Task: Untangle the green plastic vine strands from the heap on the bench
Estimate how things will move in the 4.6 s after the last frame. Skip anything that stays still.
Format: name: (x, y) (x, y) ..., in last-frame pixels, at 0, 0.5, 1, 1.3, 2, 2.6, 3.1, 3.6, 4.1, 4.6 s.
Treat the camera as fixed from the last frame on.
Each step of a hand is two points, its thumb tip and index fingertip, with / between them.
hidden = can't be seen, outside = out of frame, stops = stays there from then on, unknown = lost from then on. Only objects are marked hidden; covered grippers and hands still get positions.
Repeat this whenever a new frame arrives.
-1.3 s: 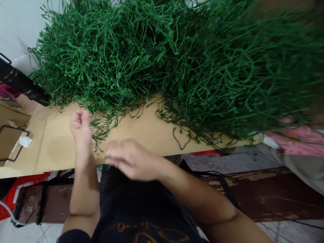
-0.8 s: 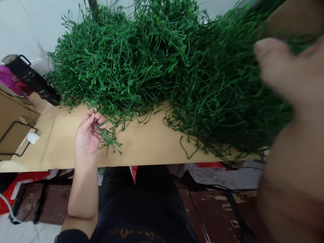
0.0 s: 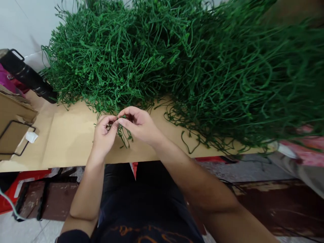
green plastic vine sprig: (120, 129) (119, 126) (119, 124) (119, 124) (120, 124) (115, 133) (98, 153) (116, 132) (122, 123) (119, 125)
left hand: (120, 122)/(119, 122) (116, 118)/(116, 120) (119, 120)/(117, 127) (119, 122)/(118, 128) (120, 124)/(121, 129) (111, 125)/(111, 134) (97, 142)/(98, 149) (119, 122)/(118, 124) (123, 119)/(120, 127) (122, 119)/(117, 127)
right hand: (118, 120)/(118, 119) (121, 122)/(124, 123) (126, 120)/(126, 125) (125, 117)/(134, 124) (129, 116)/(132, 124) (127, 107)/(133, 119) (161, 78)/(165, 99) (118, 127)/(124, 127) (125, 112)/(128, 121) (122, 121)/(133, 126)

